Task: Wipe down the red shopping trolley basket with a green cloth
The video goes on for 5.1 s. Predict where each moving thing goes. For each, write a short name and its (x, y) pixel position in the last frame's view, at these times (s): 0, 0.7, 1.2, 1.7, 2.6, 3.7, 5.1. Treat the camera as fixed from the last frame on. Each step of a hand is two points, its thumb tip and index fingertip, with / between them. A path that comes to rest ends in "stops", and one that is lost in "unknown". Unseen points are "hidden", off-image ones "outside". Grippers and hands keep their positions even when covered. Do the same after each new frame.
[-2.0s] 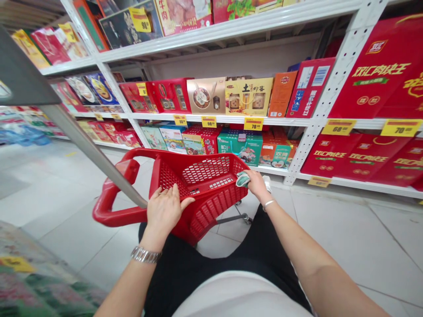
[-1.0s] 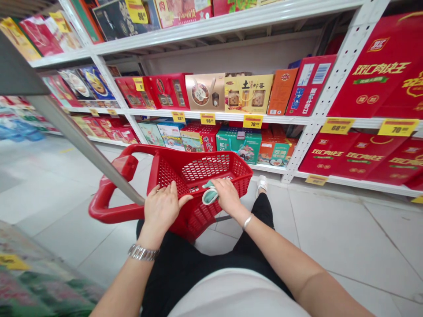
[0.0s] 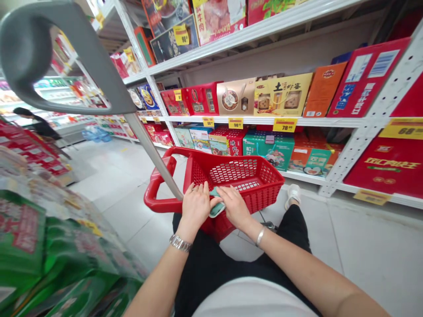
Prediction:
red shopping trolley: (223, 188) (228, 184) (226, 175) (220, 181) (213, 175) (214, 177) (235, 182)
green cloth: (217, 205) (273, 182) (263, 190) (236, 228) (234, 213) (247, 205) (232, 208)
left hand: (199, 195)/(189, 184) (201, 188)/(191, 179) (199, 172)/(192, 170) (202, 194)/(204, 191) (212, 216)/(205, 197) (206, 211)/(210, 205) (198, 204)/(199, 196)
right hand: (204, 202)/(194, 192) (258, 185)/(250, 178) (252, 192)/(243, 184) (227, 223)/(211, 211) (223, 213)/(210, 205) (234, 202)/(221, 200) (217, 201)/(206, 195)

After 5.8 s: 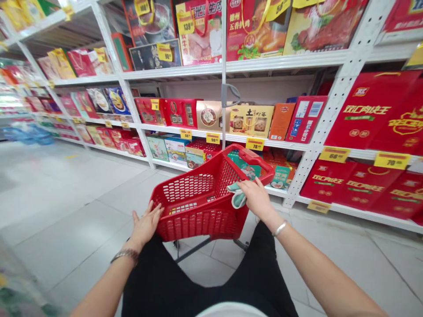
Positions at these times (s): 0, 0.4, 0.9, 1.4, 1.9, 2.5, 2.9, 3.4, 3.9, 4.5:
red shopping trolley: (205, 198) (202, 193) (201, 190) (200, 192) (206, 193) (212, 193) (217, 199) (208, 200) (197, 193) (200, 192)
green cloth: (238, 196) (218, 199) (200, 218) (213, 206) (220, 217) (220, 243) (252, 242) (248, 239) (217, 238) (241, 210)
left hand: (139, 213)/(146, 210) (146, 214)/(152, 210) (161, 229)/(163, 223) (180, 230)/(177, 218) (172, 234)/(172, 225) (181, 224)/(175, 226) (214, 251)/(203, 235) (197, 221)/(191, 219) (193, 205)/(185, 211) (181, 188)/(177, 182)
right hand: (229, 193)/(215, 186) (207, 197)/(196, 195) (191, 216)/(178, 213) (201, 208)/(190, 204) (206, 216)/(193, 214) (206, 240)/(191, 234) (236, 237)/(222, 233) (238, 236)/(222, 227) (210, 243)/(195, 227) (235, 213)/(223, 206)

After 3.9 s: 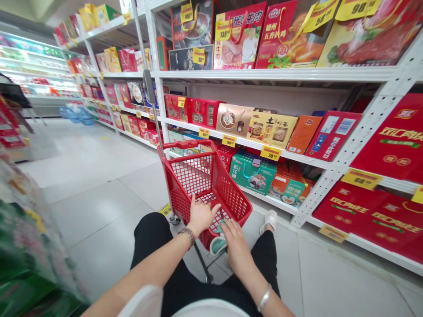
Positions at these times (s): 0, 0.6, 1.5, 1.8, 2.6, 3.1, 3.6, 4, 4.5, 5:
red shopping trolley: (205, 194) (208, 193) (211, 204) (208, 205) (208, 204) (203, 203) (204, 199) (209, 196) (206, 196) (206, 193)
green cloth: (218, 243) (248, 221) (194, 214) (236, 214) (189, 216) (232, 214) (244, 217) (232, 228) (215, 247) (218, 236)
left hand: (200, 204)/(191, 209) (191, 186)/(188, 179) (180, 181)/(176, 175) (180, 182)/(176, 177) (178, 183)/(173, 177) (174, 180)/(168, 173) (175, 174)/(168, 169) (199, 192)/(192, 184) (178, 194)/(179, 185) (191, 214)/(187, 203)
right hand: (210, 246)/(198, 226) (241, 222)/(229, 212) (184, 204)/(179, 199) (225, 207)/(219, 202) (183, 205)/(178, 203) (214, 204)/(215, 200) (230, 207)/(227, 207) (224, 220)/(218, 215) (203, 228)/(197, 226) (203, 223)/(200, 222)

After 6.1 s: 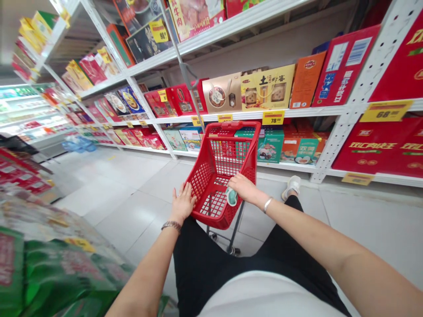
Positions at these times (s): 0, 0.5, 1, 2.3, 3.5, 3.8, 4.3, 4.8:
red shopping trolley: (221, 176) (230, 177) (241, 180) (232, 175) (214, 167) (214, 167) (211, 168) (211, 173)
green cloth: (232, 195) (223, 207) (280, 172) (297, 154) (262, 164) (265, 139) (259, 134) (257, 160)
left hand: (175, 196)/(173, 186) (185, 196)/(181, 187) (186, 194)/(183, 185) (191, 183)/(192, 176) (215, 175)/(218, 170) (211, 176)/(219, 175) (199, 183)/(211, 180) (157, 177)/(169, 172)
right hand: (211, 188)/(211, 191) (204, 196)/(197, 195) (271, 171)/(256, 167) (283, 158)/(262, 155) (248, 167)/(226, 165) (249, 149)/(235, 146) (245, 144)/(235, 144) (241, 164)/(224, 164)

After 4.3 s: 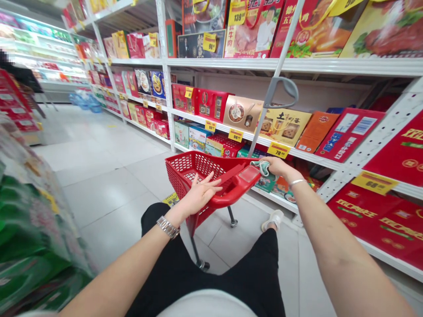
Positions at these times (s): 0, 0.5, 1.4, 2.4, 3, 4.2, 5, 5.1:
red shopping trolley: (208, 180) (208, 184) (217, 190) (213, 198) (215, 199) (214, 201) (217, 202) (219, 204)
green cloth: (262, 166) (254, 188) (248, 199) (264, 218) (187, 204) (227, 251) (242, 250) (240, 241)
left hand: (194, 189)/(205, 192) (157, 169)/(169, 169) (201, 191)/(199, 182) (148, 171)/(151, 168) (141, 165)/(146, 161) (192, 188)/(186, 177) (196, 192)/(188, 183) (200, 194)/(191, 185)
right hand: (246, 170)/(237, 167) (238, 187)/(223, 181) (231, 200)/(220, 186) (248, 210)/(240, 203) (181, 196)/(177, 193) (220, 244)/(211, 227) (231, 246)/(222, 233) (227, 238)/(221, 228)

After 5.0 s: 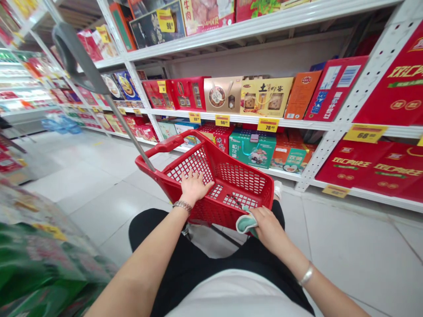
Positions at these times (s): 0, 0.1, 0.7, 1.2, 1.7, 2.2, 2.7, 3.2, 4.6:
red shopping trolley: (215, 187) (217, 187) (219, 185) (217, 182) (219, 183) (209, 177) (206, 173) (207, 171) (209, 176)
green cloth: (247, 223) (243, 216) (252, 211) (247, 207) (226, 205) (239, 216) (232, 218) (210, 225) (207, 239)
left hand: (193, 182)/(184, 176) (197, 183)/(187, 177) (199, 180)/(193, 174) (198, 179)/(192, 175) (197, 177)/(190, 173) (184, 170)/(182, 164) (196, 187)/(192, 180) (187, 186)/(184, 178) (172, 189)/(169, 181)
right hand: (236, 222)/(225, 213) (231, 216)/(224, 209) (242, 208)/(232, 201) (234, 204)/(225, 201) (215, 201)/(210, 199) (228, 211)/(219, 205) (215, 210)/(208, 209) (195, 214)/(193, 216) (191, 227)/(183, 226)

